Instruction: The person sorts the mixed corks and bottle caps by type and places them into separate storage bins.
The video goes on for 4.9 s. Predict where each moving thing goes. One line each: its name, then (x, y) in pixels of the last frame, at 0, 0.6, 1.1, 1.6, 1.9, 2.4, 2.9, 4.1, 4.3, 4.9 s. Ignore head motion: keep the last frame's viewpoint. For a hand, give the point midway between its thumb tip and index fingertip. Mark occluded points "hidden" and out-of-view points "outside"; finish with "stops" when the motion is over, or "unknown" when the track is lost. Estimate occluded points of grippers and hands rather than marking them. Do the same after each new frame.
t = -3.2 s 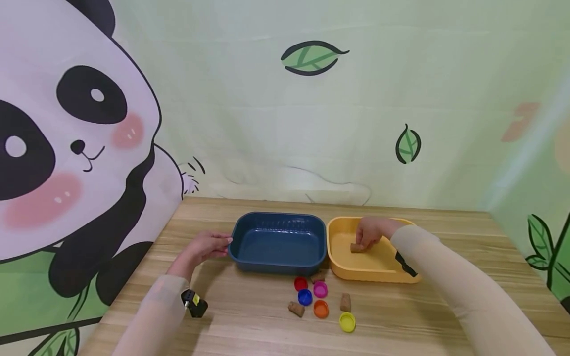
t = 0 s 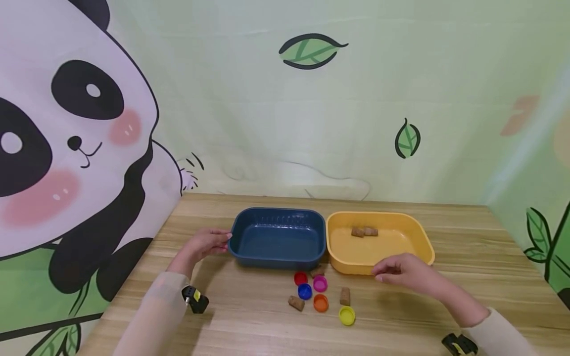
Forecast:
yellow bottle cap: (347, 315) (347, 315) (347, 315) (347, 316) (348, 318) (347, 318) (346, 317) (346, 315) (347, 314) (352, 296)
brown cork: (346, 296) (346, 296) (346, 296) (341, 296) (334, 288) stops
right hand: (362, 270) (352, 296) (346, 302) (339, 306) (339, 307) (338, 307) (336, 306) (337, 306) (339, 305) (342, 288)

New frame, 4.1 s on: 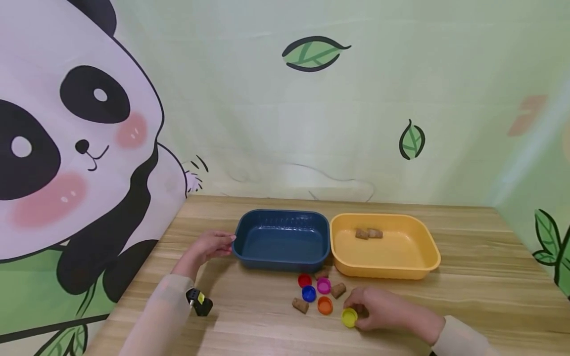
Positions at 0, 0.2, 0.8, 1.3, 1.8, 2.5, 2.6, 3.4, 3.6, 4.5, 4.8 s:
yellow bottle cap: (350, 317) (352, 316) (356, 298) (355, 270) (350, 241) (334, 219) (331, 217) (306, 209) (300, 209) (288, 218) (288, 220)
right hand: (341, 308) (343, 307) (346, 291) (348, 263) (344, 238) (329, 216) (326, 214) (303, 206) (298, 206) (286, 214) (285, 217)

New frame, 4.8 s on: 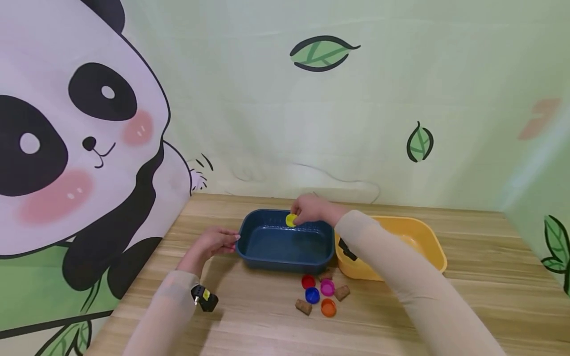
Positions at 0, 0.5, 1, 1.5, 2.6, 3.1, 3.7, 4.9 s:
yellow bottle cap: (292, 221) (291, 231) (293, 236) (294, 240) (295, 245) stops
right hand: (289, 217) (289, 226) (289, 231) (291, 234) (294, 233) (294, 225) (303, 228) (330, 252)

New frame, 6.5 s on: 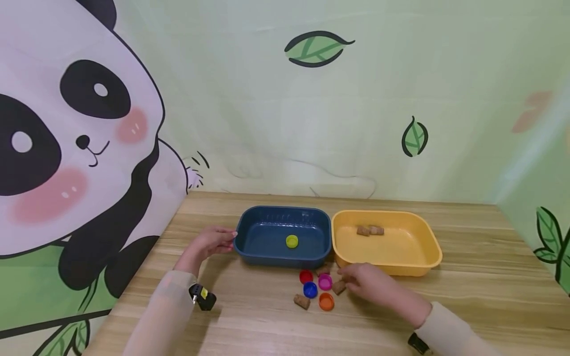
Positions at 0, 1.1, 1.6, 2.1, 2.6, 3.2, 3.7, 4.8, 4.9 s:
brown cork: (339, 287) (339, 288) (340, 288) (343, 288) (358, 288) (368, 287) (384, 279) (391, 242) (391, 238)
right hand: (334, 272) (335, 277) (335, 278) (339, 279) (352, 279) (363, 280) (378, 272) (384, 239) (384, 235)

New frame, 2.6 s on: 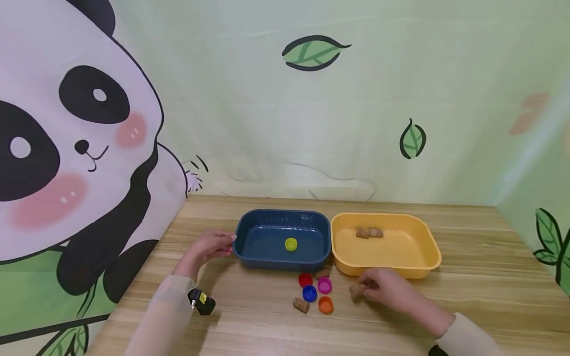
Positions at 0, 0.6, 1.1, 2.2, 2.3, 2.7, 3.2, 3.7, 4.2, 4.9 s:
brown cork: (357, 291) (368, 289) (383, 282) (389, 244) (389, 241) (386, 222) (388, 215) (387, 223) (386, 234) (387, 239)
right hand: (351, 282) (362, 283) (377, 275) (383, 241) (382, 237) (381, 221) (382, 214) (381, 221) (380, 229) (382, 234)

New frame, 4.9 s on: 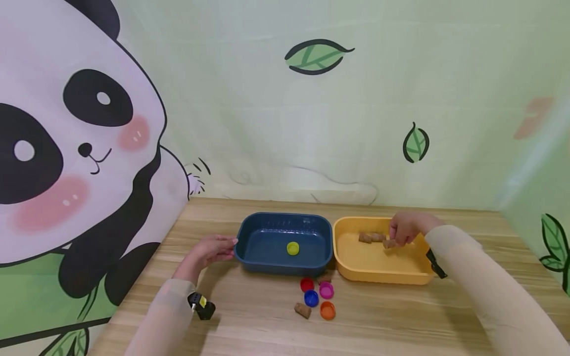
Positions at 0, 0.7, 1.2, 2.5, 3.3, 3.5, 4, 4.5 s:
right hand: (385, 239) (385, 242) (385, 243) (386, 239) (393, 225) (389, 223) (377, 227) (361, 252)

